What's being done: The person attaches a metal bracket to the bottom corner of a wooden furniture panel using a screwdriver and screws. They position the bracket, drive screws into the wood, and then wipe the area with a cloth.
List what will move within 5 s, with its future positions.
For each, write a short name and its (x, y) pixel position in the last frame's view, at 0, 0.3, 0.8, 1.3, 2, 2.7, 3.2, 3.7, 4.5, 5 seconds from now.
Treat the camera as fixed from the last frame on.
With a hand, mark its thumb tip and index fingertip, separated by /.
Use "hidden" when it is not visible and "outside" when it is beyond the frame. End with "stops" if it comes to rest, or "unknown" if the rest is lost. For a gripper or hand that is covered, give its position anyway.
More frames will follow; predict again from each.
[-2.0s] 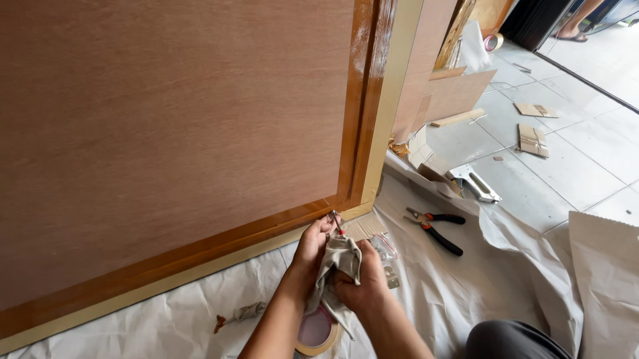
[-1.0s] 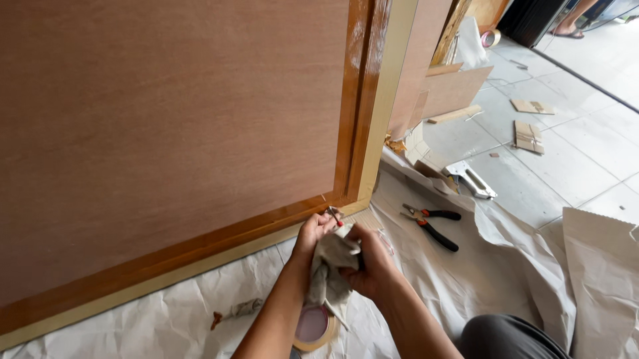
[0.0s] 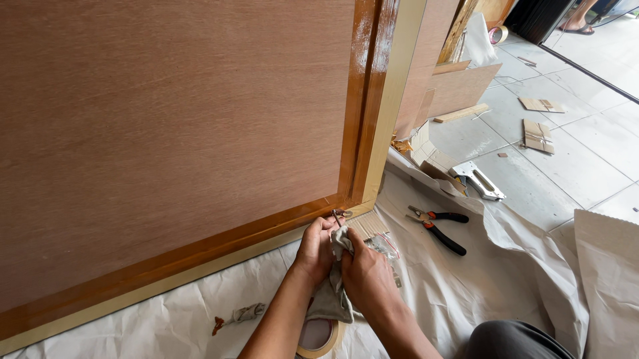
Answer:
right hand: (351, 259)/(346, 237) (353, 260)/(348, 238) (353, 260)/(349, 236) (352, 263)/(346, 239) (343, 261)/(344, 235) (349, 269)/(350, 239) (350, 251)/(347, 255) (343, 261)/(349, 231) (364, 268)/(360, 247) (357, 270)/(355, 248)

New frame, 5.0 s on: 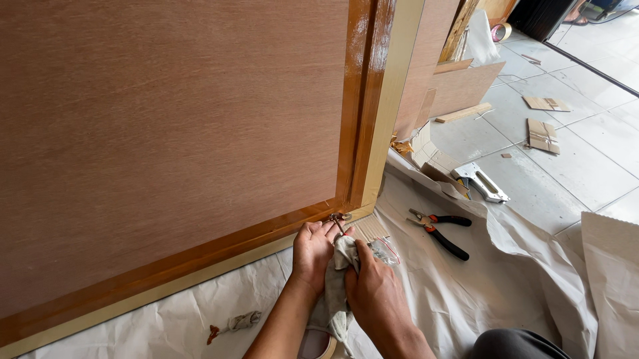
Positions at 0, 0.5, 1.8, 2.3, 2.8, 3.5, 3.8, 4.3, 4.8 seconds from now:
grey cloth rag: (336, 284) (337, 283) (321, 273) (342, 280) (335, 280) (324, 243) (335, 274) (323, 284) (328, 285)
right hand: (354, 277)/(353, 253) (356, 276)/(354, 252) (335, 264)/(334, 244) (357, 271)/(355, 263) (353, 256)/(350, 260) (330, 264)/(351, 232) (354, 247)/(355, 251) (344, 268)/(344, 266) (349, 274)/(348, 260)

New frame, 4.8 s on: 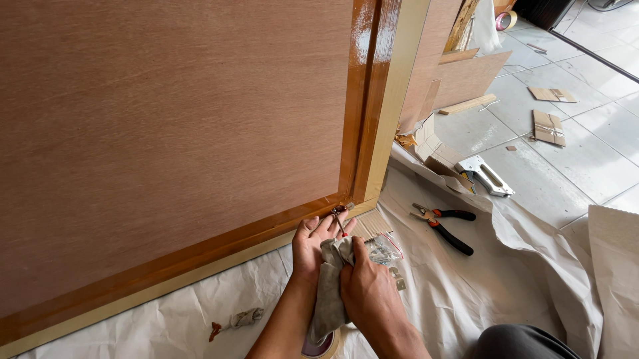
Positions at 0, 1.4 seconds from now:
right hand: (352, 273)/(350, 258) (346, 254)/(340, 255)

